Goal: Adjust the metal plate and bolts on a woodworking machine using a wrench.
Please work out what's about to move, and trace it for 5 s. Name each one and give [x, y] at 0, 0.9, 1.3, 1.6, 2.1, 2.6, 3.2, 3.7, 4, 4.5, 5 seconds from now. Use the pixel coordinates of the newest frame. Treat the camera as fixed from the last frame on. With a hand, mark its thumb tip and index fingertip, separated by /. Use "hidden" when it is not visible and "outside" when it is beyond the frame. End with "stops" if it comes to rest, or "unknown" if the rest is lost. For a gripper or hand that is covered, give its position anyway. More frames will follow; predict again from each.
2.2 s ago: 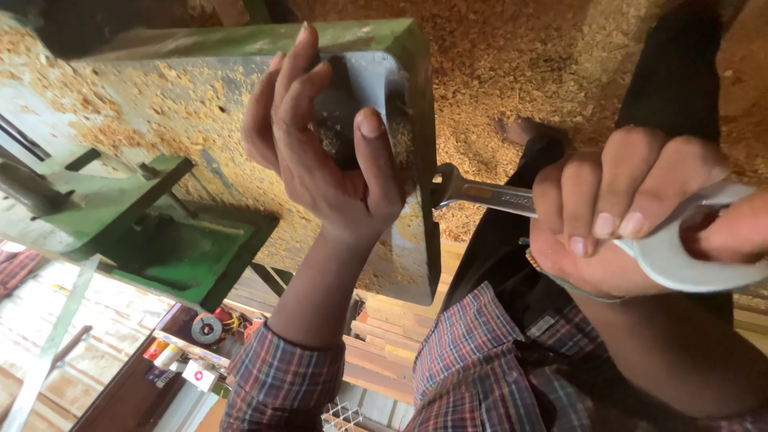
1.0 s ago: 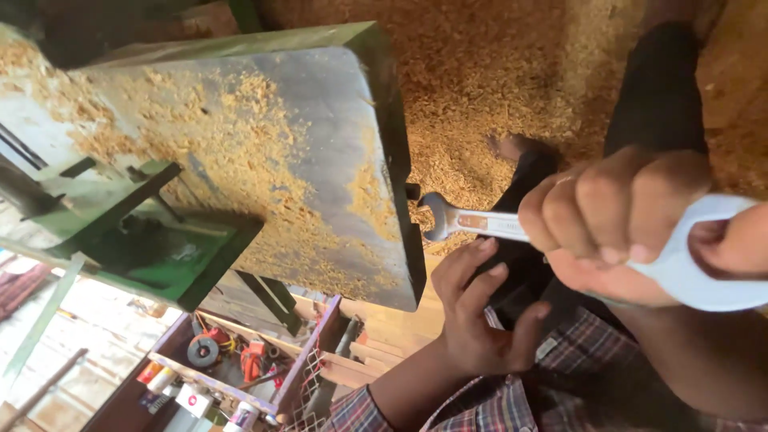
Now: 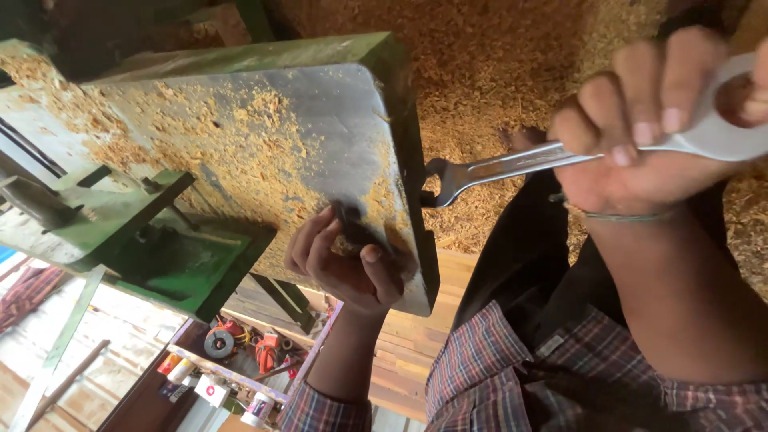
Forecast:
silver open-ended wrench: [582, 150] [585, 239] [577, 212] [560, 137] [406, 100] [535, 99] [576, 135] [631, 224] [559, 230] [528, 245] [506, 235]
left hand: [369, 244]/[334, 221] [372, 241]/[343, 219] [376, 242]/[346, 218] [383, 238]/[347, 213] [373, 243]/[345, 219] [369, 241]/[338, 216] [399, 275]/[351, 250] [552, 242]/[577, 185] [508, 233]/[530, 184] [483, 247]/[499, 205] [474, 242]/[476, 203]
right hand: outside/[677, 136] [727, 231]/[641, 265] [620, 170]/[572, 212] [655, 9]/[564, 114] outside/[377, 9] outside/[580, 74] [746, 45]/[647, 122] outside/[732, 235] [701, 260]/[670, 229] [585, 312]/[583, 236] [550, 296]/[559, 260]

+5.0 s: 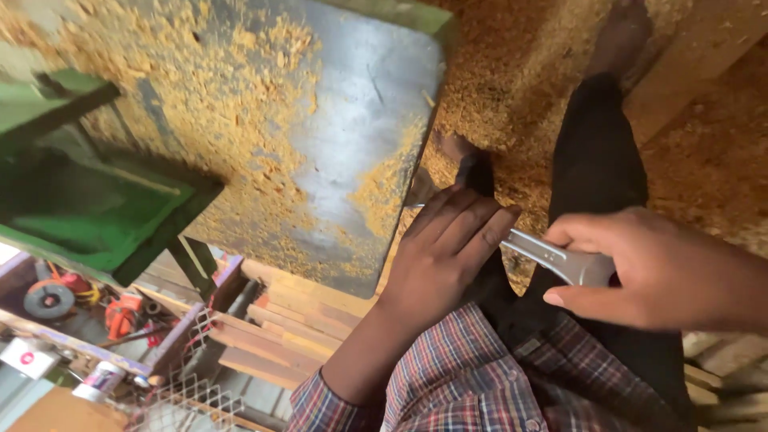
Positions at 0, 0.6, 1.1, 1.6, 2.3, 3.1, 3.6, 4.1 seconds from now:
silver open-ended wrench: [518, 242] [494, 258] [511, 245] [515, 245] [532, 262] [505, 252] [504, 241] [489, 234]
left hand: [492, 245]/[512, 207] [465, 243]/[453, 207] [480, 224]/[483, 193] [481, 215]/[493, 188] [482, 174]/[478, 217] [481, 193]/[469, 208] [467, 187]/[463, 197] [445, 186]/[443, 193]
right hand: [548, 306]/[547, 273] [500, 271]/[506, 289] [520, 255]/[528, 278] [524, 266]/[551, 286] [524, 276]/[546, 299] [532, 253]/[530, 288] [517, 238]/[527, 275] [509, 233]/[530, 260]

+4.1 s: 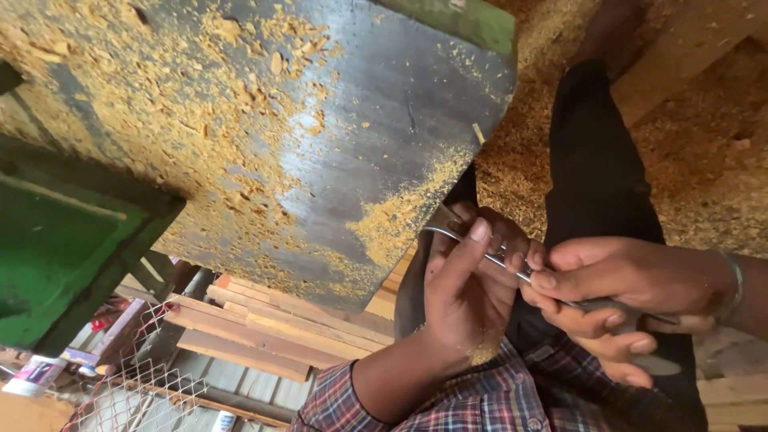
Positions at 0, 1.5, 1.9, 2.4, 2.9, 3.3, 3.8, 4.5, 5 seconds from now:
silver open-ended wrench: [522, 276] [527, 281] [531, 285] [534, 282] [540, 259] [549, 288] [517, 257] [516, 266] [535, 237]
left hand: [480, 222]/[474, 228] [487, 205]/[476, 236] [485, 194]/[491, 235] [499, 215]/[503, 237] [487, 219]/[490, 215] [490, 223]/[486, 236] [480, 230]/[484, 238] [533, 277]/[558, 271] [546, 296]/[504, 301]
right hand: [537, 268]/[559, 300] [530, 285]/[561, 310] [521, 300]/[551, 314] [551, 281]/[578, 325] [547, 257]/[574, 286] [522, 291]/[556, 314] [528, 286]/[560, 300] [567, 322]/[556, 271] [585, 291]/[577, 234]

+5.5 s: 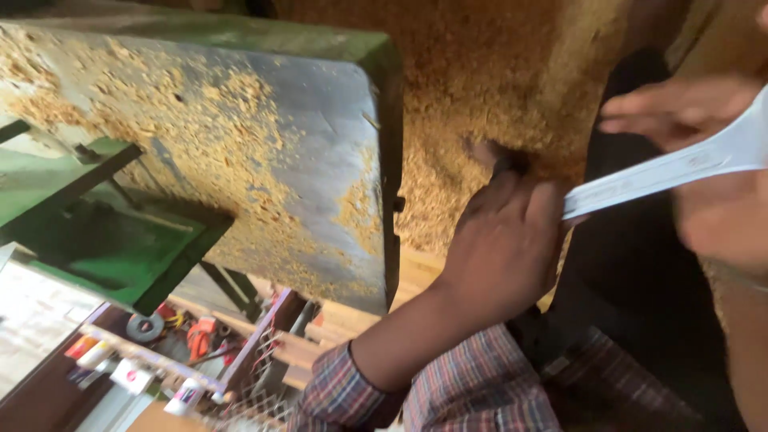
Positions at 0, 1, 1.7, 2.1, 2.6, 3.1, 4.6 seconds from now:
silver open-ended wrench: [642, 180] [543, 182] [348, 397] [339, 372] [314, 399] [302, 399] [475, 373]
left hand: [562, 222]/[554, 202] [327, 239]/[285, 183] [339, 330]/[289, 230] [338, 403]/[333, 369] [324, 420]/[326, 406] [309, 415]/[310, 399] [480, 396]/[475, 384]
right hand: outside/[742, 189] [687, 160]/[573, 153] [362, 389]/[329, 339] [407, 356]/[335, 282] [413, 228]/[395, 212] [408, 233]/[405, 225] [506, 423]/[529, 361]

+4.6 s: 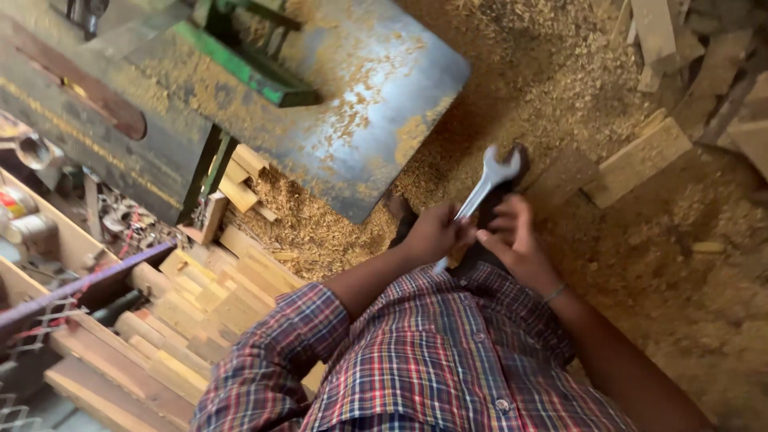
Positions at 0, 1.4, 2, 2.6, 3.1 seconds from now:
silver open-ended wrench: [472, 204] [518, 161] [513, 112] [535, 98] [568, 129]
left hand: [469, 222]/[463, 221] [506, 162]/[509, 165] [508, 170]/[507, 146] [504, 133]/[518, 113] [548, 143]/[558, 129]
right hand: [485, 234]/[508, 197] [560, 159]/[559, 154] [542, 87]/[539, 88] [535, 87]/[534, 93] [631, 114]/[617, 112]

